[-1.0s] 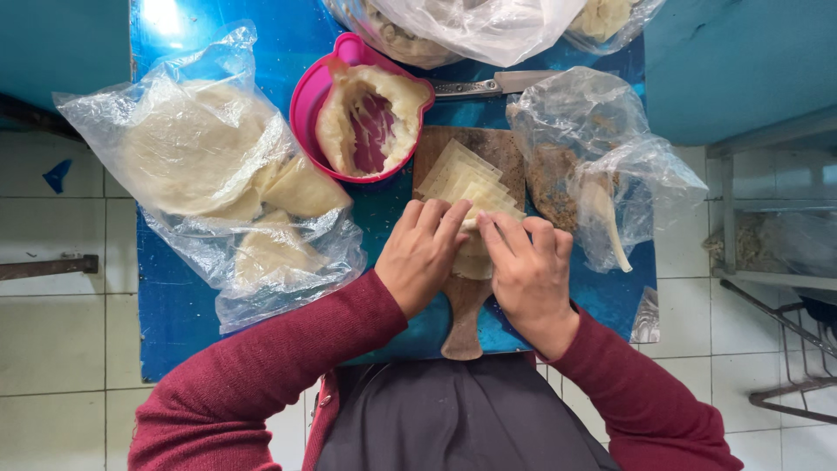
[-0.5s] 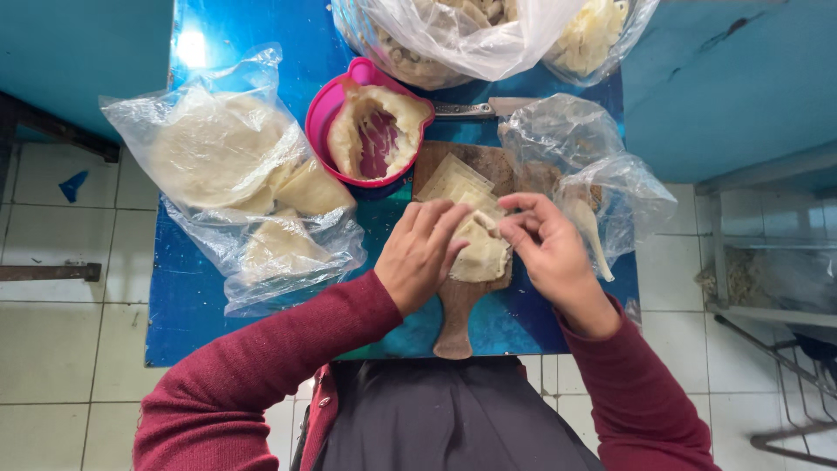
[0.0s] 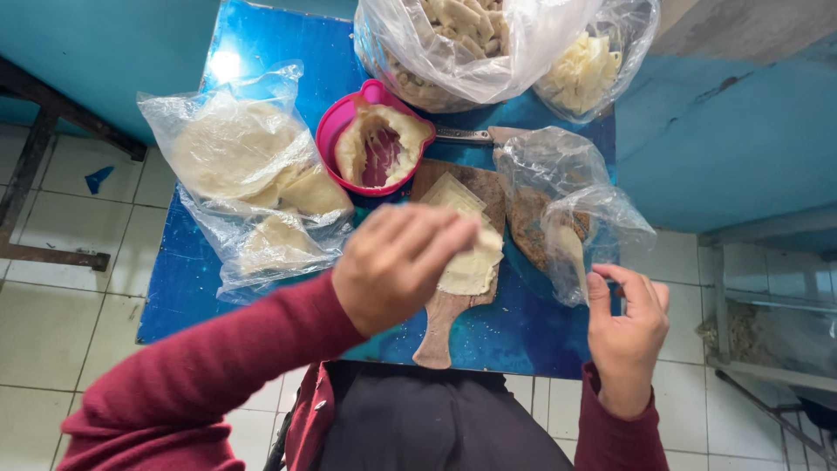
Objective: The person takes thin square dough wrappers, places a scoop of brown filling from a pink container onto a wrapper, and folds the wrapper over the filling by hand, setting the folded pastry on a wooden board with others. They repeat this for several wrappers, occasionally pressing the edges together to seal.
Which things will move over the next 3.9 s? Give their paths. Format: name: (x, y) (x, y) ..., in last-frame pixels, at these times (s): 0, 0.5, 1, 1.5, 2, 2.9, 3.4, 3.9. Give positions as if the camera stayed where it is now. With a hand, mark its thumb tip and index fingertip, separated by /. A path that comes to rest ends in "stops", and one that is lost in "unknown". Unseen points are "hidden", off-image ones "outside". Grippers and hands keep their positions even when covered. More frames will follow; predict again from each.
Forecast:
white plastic spoon: (574, 256) (563, 257) (566, 253) (565, 218) (563, 237) (501, 277) (481, 276) (606, 244)
left hand: (446, 248)/(470, 224) (471, 40)/outside (430, 269)/(429, 248) (441, 284)/(434, 272) (441, 286)/(433, 278) (438, 285)/(430, 268) (439, 282)/(432, 277) (446, 279)/(444, 266)
right hand: (589, 275)/(598, 269) (578, 284)/(590, 270) (601, 263)/(599, 259) (591, 220)/(587, 204) (594, 243)/(586, 236) (542, 297)/(534, 285) (533, 317)/(514, 296) (647, 270)/(642, 262)

